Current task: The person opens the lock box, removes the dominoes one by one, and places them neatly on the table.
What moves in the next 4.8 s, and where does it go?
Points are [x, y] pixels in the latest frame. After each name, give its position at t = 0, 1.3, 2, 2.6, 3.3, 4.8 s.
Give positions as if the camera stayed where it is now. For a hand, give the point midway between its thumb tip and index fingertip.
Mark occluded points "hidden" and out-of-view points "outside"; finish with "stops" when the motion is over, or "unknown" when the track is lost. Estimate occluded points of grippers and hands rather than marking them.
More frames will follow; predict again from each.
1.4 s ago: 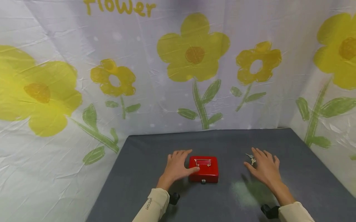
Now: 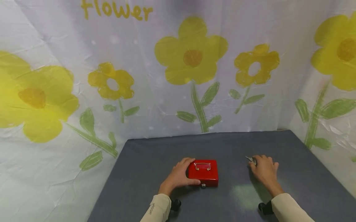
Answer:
small silver keys on a ring: [252, 160] [248, 158] [251, 164] [244, 168] [225, 165] [206, 186]
right hand: [247, 159] [249, 162] [251, 164] [244, 167] [222, 168] [206, 190]

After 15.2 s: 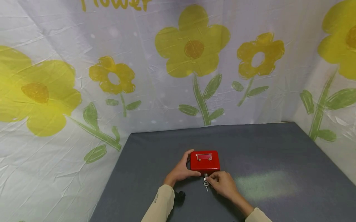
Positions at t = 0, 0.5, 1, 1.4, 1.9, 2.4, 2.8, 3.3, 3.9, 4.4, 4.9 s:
right hand: [203, 179] [206, 177] [209, 167] [210, 159] stops

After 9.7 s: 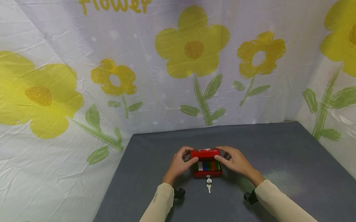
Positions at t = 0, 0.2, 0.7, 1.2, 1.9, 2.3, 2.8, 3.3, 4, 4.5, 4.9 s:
left hand: [192, 153] [192, 152] [190, 150] [189, 148] [188, 145] [189, 145] [188, 145] [188, 149] [192, 163] stops
right hand: [212, 152] [212, 151] [213, 147] [214, 144] [214, 141] [213, 142] [213, 143] [214, 146] [216, 152] [209, 157] [203, 161]

